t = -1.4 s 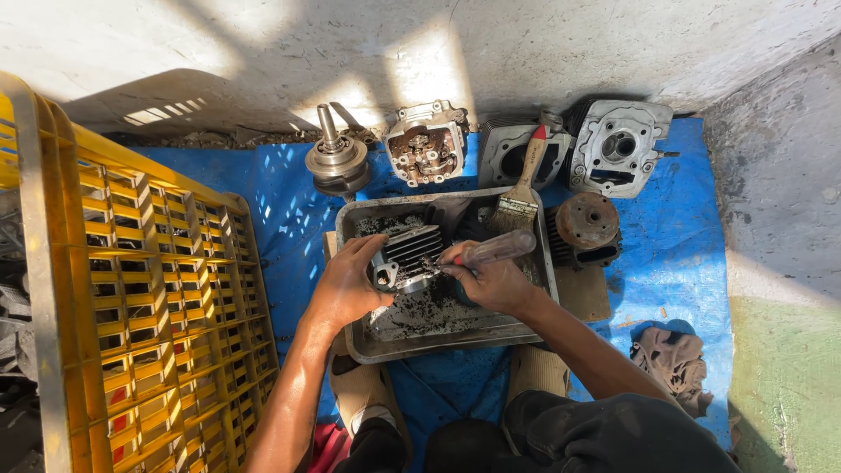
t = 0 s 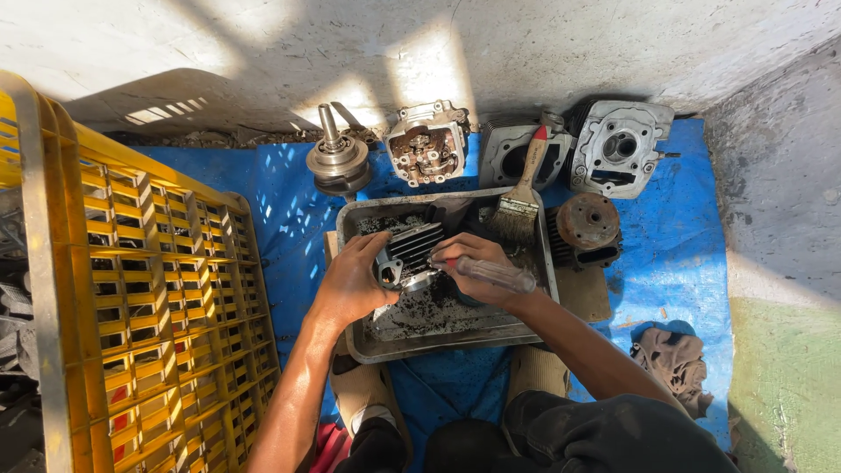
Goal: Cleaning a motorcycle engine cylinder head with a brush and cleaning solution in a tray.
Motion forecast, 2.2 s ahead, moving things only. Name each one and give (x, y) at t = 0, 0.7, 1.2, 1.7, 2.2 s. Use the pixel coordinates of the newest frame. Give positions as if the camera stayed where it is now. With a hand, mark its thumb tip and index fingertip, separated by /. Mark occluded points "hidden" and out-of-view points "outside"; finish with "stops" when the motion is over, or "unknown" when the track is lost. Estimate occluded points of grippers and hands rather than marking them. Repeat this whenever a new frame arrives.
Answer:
screwdriver with translucent red handle: (481, 272) (471, 268) (497, 231) (519, 232) (510, 237)
right hand: (439, 271)/(437, 264) (432, 270)/(430, 263) (448, 254)/(449, 250) (474, 239)/(475, 233) (462, 246)/(463, 241)

